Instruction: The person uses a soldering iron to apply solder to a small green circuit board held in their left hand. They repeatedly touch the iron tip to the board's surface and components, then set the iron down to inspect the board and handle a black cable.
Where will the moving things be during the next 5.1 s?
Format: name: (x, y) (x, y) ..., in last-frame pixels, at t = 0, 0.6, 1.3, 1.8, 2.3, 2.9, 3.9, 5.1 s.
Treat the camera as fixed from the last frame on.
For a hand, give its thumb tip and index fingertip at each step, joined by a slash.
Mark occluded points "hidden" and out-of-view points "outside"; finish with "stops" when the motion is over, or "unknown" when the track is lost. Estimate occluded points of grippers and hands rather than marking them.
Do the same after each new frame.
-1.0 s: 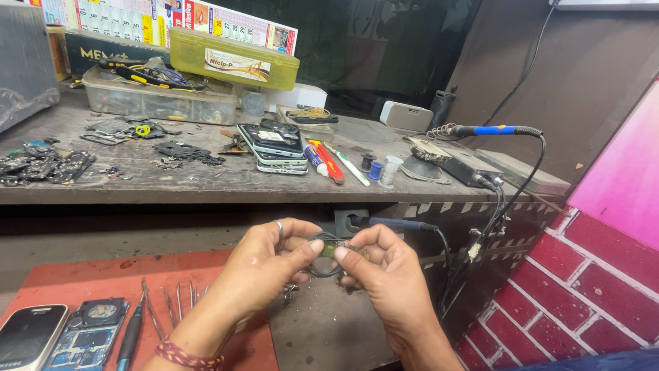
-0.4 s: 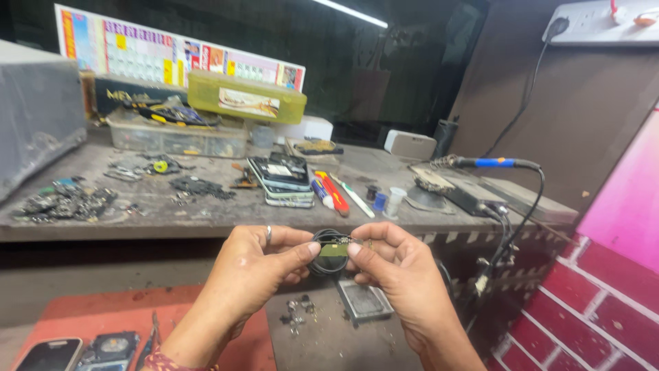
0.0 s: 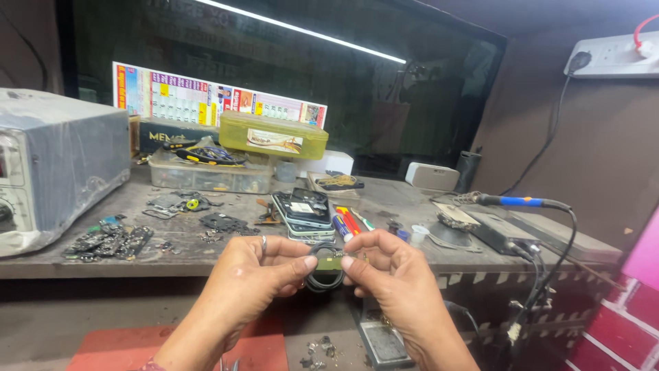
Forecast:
small green circuit board with coiled black cable: (326, 265) (281, 187) (242, 176) (242, 202) (239, 176) (211, 172) (221, 183) (237, 193)
left hand: (311, 262)/(311, 256) (261, 178)/(258, 181) (227, 171)/(221, 170) (228, 193)/(228, 189) (226, 175)/(222, 173) (190, 160)/(187, 156) (208, 177)/(204, 172) (220, 180)/(231, 180)
right hand: (343, 260)/(344, 251) (322, 178)/(319, 173) (264, 150)/(264, 145) (269, 159)/(269, 152) (264, 165)/(262, 165) (249, 185)/(237, 186) (261, 188)/(253, 186) (253, 191)/(249, 187)

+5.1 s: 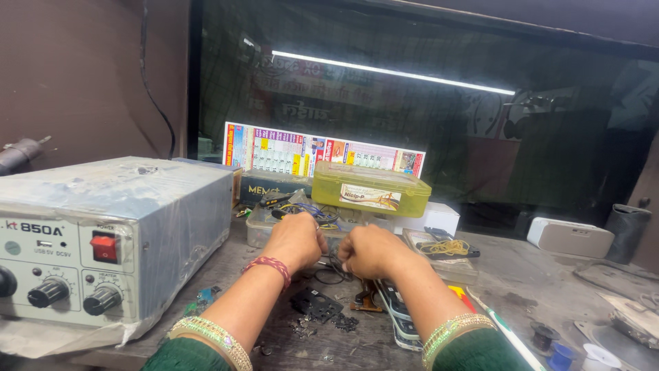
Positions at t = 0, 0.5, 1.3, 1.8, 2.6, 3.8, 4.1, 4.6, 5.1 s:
small green circuit board with coiled black cable: (329, 268) (321, 266) (347, 266) (344, 262) (336, 268) (327, 276) (324, 279) (292, 299) (292, 302)
left hand: (312, 251)/(323, 251) (301, 250)/(315, 244) (341, 292)/(340, 282) (327, 275)/(328, 268) (313, 271)/(325, 267) (310, 268)/(322, 267) (303, 272)/(316, 270) (277, 306)/(285, 298) (259, 308)/(278, 304)
right hand: (349, 268)/(344, 262) (335, 284)/(329, 272) (360, 277)/(351, 260) (362, 274)/(360, 265) (365, 279)/(363, 278) (349, 302)/(342, 293) (354, 296)/(343, 291) (315, 317)/(305, 307) (319, 318)/(313, 300)

